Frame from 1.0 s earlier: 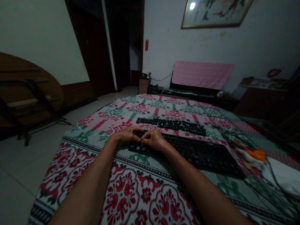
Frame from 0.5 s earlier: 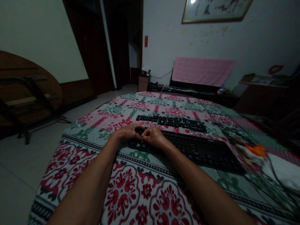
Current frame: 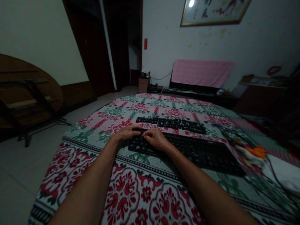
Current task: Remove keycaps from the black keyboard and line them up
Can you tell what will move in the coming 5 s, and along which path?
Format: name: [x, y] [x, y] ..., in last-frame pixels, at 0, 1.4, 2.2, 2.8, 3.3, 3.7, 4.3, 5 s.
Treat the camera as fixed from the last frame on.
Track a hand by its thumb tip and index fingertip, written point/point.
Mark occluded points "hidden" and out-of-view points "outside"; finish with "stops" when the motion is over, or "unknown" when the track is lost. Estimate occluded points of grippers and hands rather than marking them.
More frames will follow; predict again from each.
black keycap: hidden [159, 125] [146, 139] stops
left hand: [139, 134]/[143, 129] [139, 131]/[144, 128] [139, 132]/[144, 128] [142, 135]/[144, 128] [143, 140]/[144, 127] stops
right hand: [146, 136]/[142, 137] [161, 126]/[159, 126] [148, 141]/[145, 142] stops

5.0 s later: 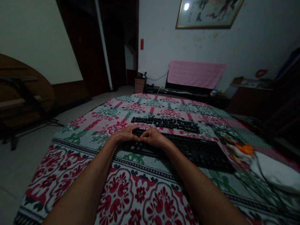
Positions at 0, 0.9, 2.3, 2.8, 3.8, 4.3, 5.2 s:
left hand: [138, 140]/[140, 127] [139, 139]/[140, 128] [141, 132]/[140, 127] [142, 130]/[141, 126] [143, 130]/[143, 125] [134, 125]/[138, 123] [134, 126]/[138, 123]
right hand: [141, 140]/[140, 141] [170, 136]/[169, 139] [170, 139]/[169, 138] [171, 137]/[170, 137] [173, 136]/[171, 138] [167, 127]/[164, 126] [159, 126]/[157, 125]

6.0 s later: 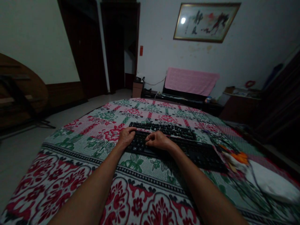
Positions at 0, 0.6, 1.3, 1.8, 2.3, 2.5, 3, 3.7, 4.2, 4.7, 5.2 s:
black keycap: hidden hidden hidden hidden hidden hidden [158, 130] [153, 132] [150, 141] stops
left hand: [134, 132]/[137, 129] [146, 142]/[143, 133] [144, 141]/[144, 133] [147, 136]/[149, 135] [145, 132]/[146, 131] [145, 133]/[147, 131] [144, 133]/[147, 131] [145, 133]/[147, 131] [149, 139]/[148, 141] stops
right hand: [147, 144]/[146, 143] [147, 145]/[145, 144] [148, 142]/[146, 144] [167, 129]/[164, 128] [166, 132]/[163, 132] [163, 132]/[161, 131] [159, 133]/[158, 129] [155, 134]/[154, 133] [152, 145]/[151, 143] stops

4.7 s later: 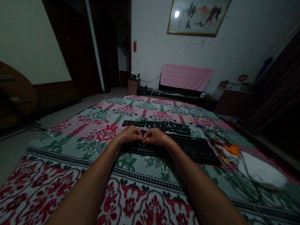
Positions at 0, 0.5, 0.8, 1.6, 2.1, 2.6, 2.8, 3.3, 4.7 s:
left hand: [142, 139]/[141, 140] [141, 138]/[141, 140] [142, 139]/[142, 140] [142, 139]/[141, 140] [142, 139]/[141, 141] [142, 139]/[141, 141] [142, 140]/[141, 141] [142, 141]/[141, 142] [155, 129]/[154, 126]
right hand: [144, 142]/[143, 141] [145, 142]/[143, 141] [145, 142]/[144, 141] [145, 142]/[143, 141] [145, 143]/[144, 141] [144, 143]/[143, 141] [145, 143]/[143, 142] [145, 143]/[144, 143] [174, 133]/[172, 137]

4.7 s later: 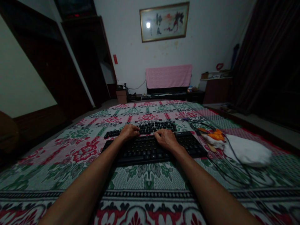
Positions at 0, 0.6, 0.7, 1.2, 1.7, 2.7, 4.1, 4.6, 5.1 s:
black keycap: hidden [139, 131] [138, 130] [126, 142] [126, 144] [128, 144] [128, 148] stops
left hand: [139, 133]/[139, 130] [139, 133]/[140, 133] [138, 132]/[139, 132] [125, 144]/[126, 143] [125, 147]/[128, 145] [126, 146]/[128, 143] [126, 151]/[136, 141] stops
right hand: [156, 133]/[156, 138] [155, 133]/[156, 137] [155, 134]/[156, 137] [151, 136]/[151, 135] [151, 137]/[151, 135] [152, 136]/[151, 136] [136, 149]/[128, 150] [136, 149]/[127, 149] [138, 149]/[128, 151]

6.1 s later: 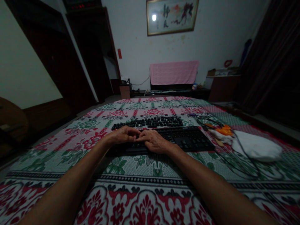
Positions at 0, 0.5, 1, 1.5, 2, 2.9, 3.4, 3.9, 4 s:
black keycap: hidden hidden hidden hidden [148, 125] [139, 139] stops
left hand: [137, 141]/[143, 137] [135, 137]/[141, 133] [133, 131]/[136, 130] [133, 131]/[136, 130] [133, 131]/[136, 131] [133, 133]/[136, 130] [140, 140]/[143, 132] [139, 140]/[143, 134] [139, 140]/[143, 134]
right hand: [146, 142]/[135, 142] [147, 139]/[137, 139] [162, 129]/[158, 128] [152, 126]/[150, 124] [150, 127]/[148, 125] [142, 141]/[140, 141] stops

